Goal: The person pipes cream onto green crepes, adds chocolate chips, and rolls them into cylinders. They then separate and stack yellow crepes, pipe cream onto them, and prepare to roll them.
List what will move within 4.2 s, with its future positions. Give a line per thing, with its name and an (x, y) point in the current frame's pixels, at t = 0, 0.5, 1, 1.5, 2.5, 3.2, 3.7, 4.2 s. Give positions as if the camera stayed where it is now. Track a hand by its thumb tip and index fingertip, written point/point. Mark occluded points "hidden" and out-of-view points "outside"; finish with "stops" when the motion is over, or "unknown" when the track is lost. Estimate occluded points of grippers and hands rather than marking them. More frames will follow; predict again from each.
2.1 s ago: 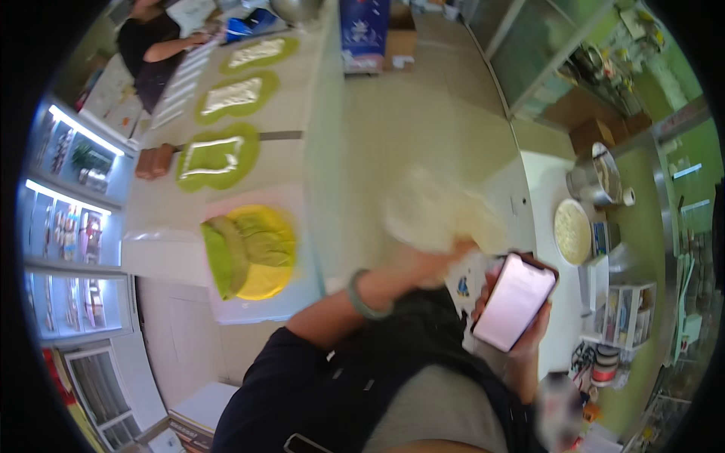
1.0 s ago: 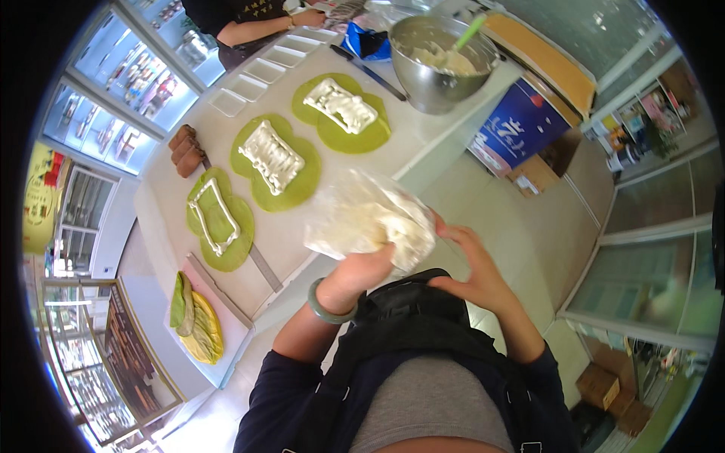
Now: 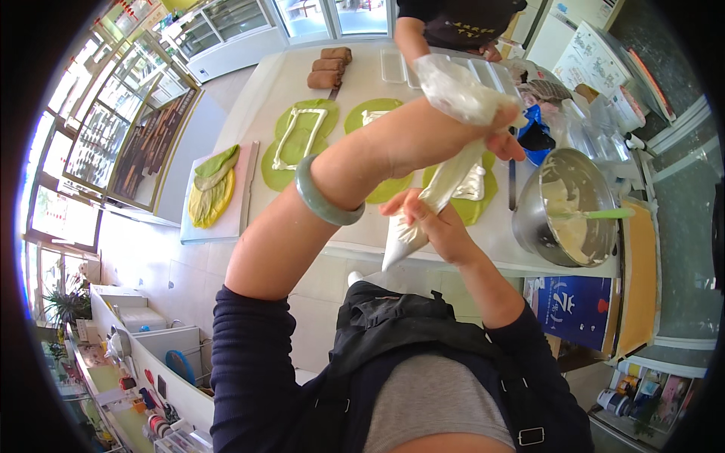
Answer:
piping bag of white cream: (442, 187) (379, 129) (321, 103) (319, 113) (313, 104) (333, 121) (337, 130) (353, 141)
left hand: (521, 137)/(512, 149) (216, 153)/(223, 133) (213, 188)/(225, 175) (218, 186)/(232, 175) (252, 113)/(263, 81) (244, 87)/(261, 59) (207, 142)/(218, 125) (218, 158)/(229, 148)
right hand: (415, 197)/(403, 216) (401, 119)/(386, 132) (318, 91)/(320, 106) (321, 103)/(323, 119) (286, 112)/(296, 110) (324, 115)/(319, 131) (326, 122)/(323, 140) (345, 127)/(342, 145)

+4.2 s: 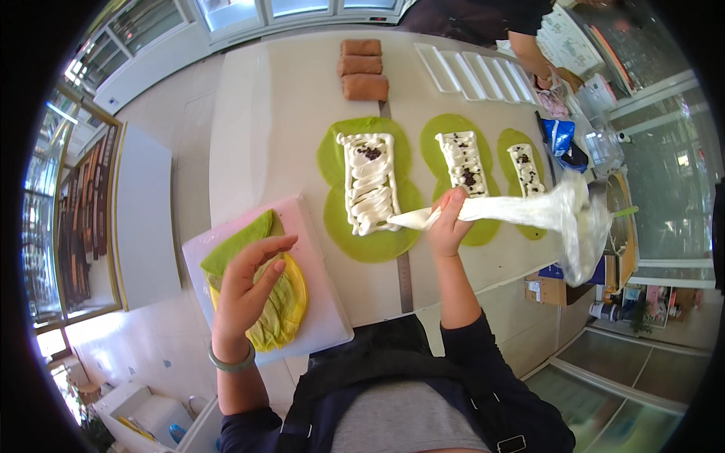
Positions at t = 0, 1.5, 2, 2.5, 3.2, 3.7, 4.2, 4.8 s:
piping bag of white cream: (493, 210) (248, 100) (235, 140) stops
left hand: (280, 266)/(290, 241) (260, 112)/(245, 121) (278, 195)/(258, 165) (345, 243)/(330, 229) (341, 231)/(336, 231) (409, 210)/(357, 183) (372, 176)/(321, 152) (388, 158)/(372, 129)
right hand: (467, 186)/(452, 202) (549, 252)/(549, 233) (446, 241)/(436, 235) (318, 200)/(311, 201) (341, 197)/(336, 194) (361, 175)/(353, 171) (352, 147)/(349, 143) (425, 222)/(430, 213)

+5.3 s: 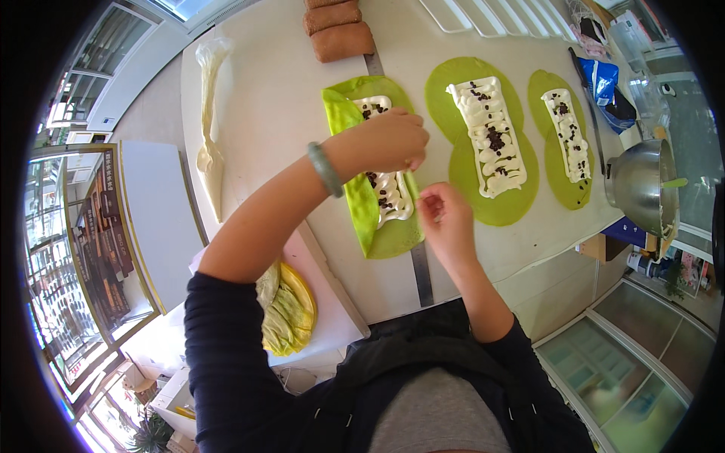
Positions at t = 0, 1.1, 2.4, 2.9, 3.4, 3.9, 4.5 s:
cream-filled green crepe: (377, 176) (369, 163) (372, 176) (365, 157) (362, 144) (359, 126) (360, 112)
left hand: (403, 165)/(406, 170) (342, 122)/(338, 92) (349, 252)/(361, 238) (360, 215)/(360, 205) (358, 186)/(346, 167) (344, 145)/(334, 126) (348, 137)/(340, 108)
right hand: (417, 203)/(422, 197) (382, 130)/(395, 119) (418, 240)/(415, 229) (404, 200)/(401, 193) (397, 174)/(392, 159) (385, 136)/(383, 116) (378, 130)/(376, 98)

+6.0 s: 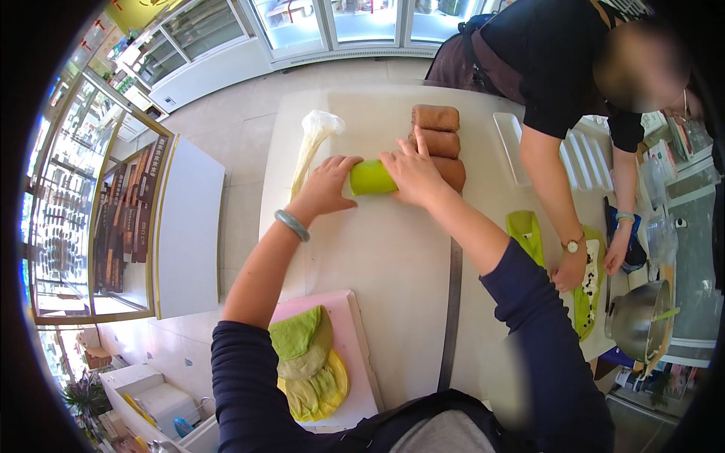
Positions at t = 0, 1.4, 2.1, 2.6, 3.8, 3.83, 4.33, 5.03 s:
cream-filled green crepe: (526, 240) (520, 284) (520, 283) (518, 283) (520, 256) (519, 256) (522, 246) (514, 215)
left hand: (357, 193)/(359, 156) (514, 298)/(510, 267) (519, 306)/(512, 270) (502, 338)/(509, 332) (514, 278)/(511, 263) (513, 277)/(510, 263) (511, 251)/(510, 233) (509, 215)/(503, 191)
right hand: (397, 190)/(383, 156) (522, 309)/(538, 274) (525, 305)/(535, 268) (532, 328)/(534, 325) (528, 275)/(535, 261) (527, 274)/(534, 261) (528, 253)/(537, 233) (516, 227)/(529, 191)

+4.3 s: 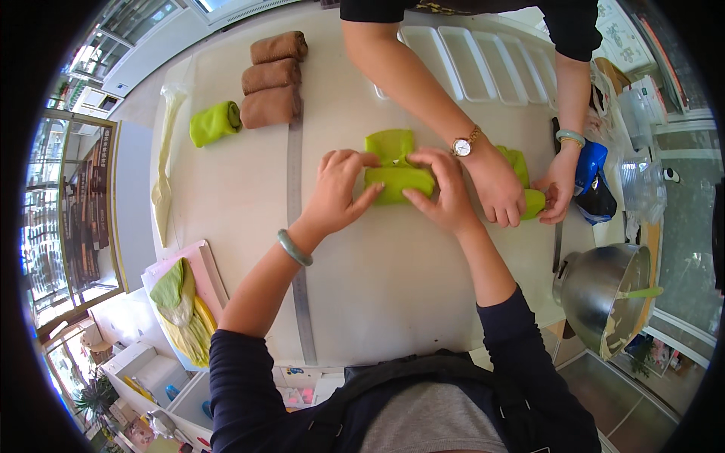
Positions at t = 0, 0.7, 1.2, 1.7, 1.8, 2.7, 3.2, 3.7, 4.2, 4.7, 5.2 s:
cream-filled green crepe: (397, 178) (393, 138) (346, 137) (232, 89) (238, 90) (212, 95) stops
smooth olive-green crepe: (173, 291) (173, 291) (173, 291) (173, 291) (173, 291) (173, 291) (173, 291) (182, 288) (174, 274) (161, 282) (161, 282)
thin wrinkled green crepe: (193, 337) (193, 337) (193, 337) (193, 337) (193, 337) (193, 337) (193, 337) (193, 337) (193, 337) (193, 336) (181, 372)
left hand: (377, 184)/(374, 161) (380, 139)/(374, 110) (327, 163)/(325, 115) (212, 79)/(226, 76) (222, 82)/(230, 77) (332, 396)/(334, 356) (202, 357)/(192, 346) (170, 289)/(166, 267) (163, 267)/(154, 252) (202, 334)/(190, 316) (193, 370)/(186, 360)
right hand: (405, 186)/(415, 159) (395, 153)/(409, 106) (350, 157)/(352, 106) (254, 76)/(233, 70) (256, 76)/(237, 73) (384, 341)/(371, 335) (256, 324)/(236, 313) (194, 243)/(188, 238) (190, 229)/(186, 215) (203, 319)/(200, 313) (193, 365)/(184, 356)

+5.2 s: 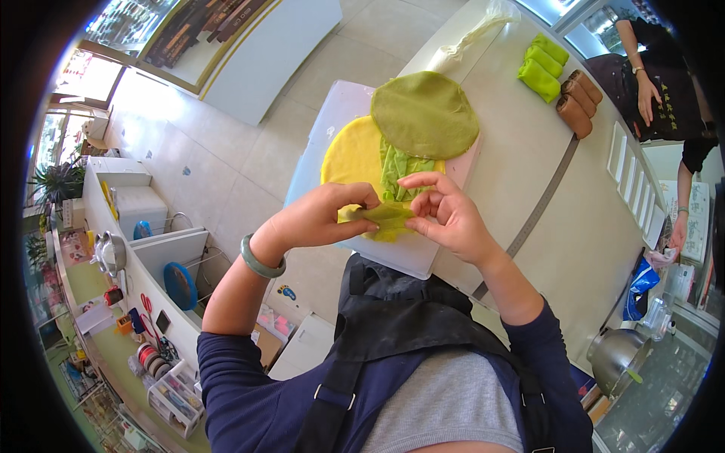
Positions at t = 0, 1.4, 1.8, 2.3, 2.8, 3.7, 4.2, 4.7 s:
thin wrinkled green crepe: (383, 220) (486, 162) (507, 147) (500, 144) (496, 183) (442, 87) stops
small crumpled green crepe: (406, 173) (406, 173) (406, 173) (406, 173) (406, 173) (406, 173) (405, 176) (420, 123)
left hand: (368, 227)/(374, 210) (455, 123)/(447, 118) (468, 110)/(455, 108) (484, 87)/(472, 86) (436, 187)/(444, 179) (370, 158)/(384, 144) (381, 199)/(391, 187) (407, 109)/(406, 108)
right hand: (406, 223)/(403, 204) (506, 167)/(507, 121) (535, 156)/(541, 105) (530, 175)/(531, 149) (546, 168)/(543, 162) (429, 195)/(428, 177) (415, 205)/(415, 189) (419, 145)/(424, 135)

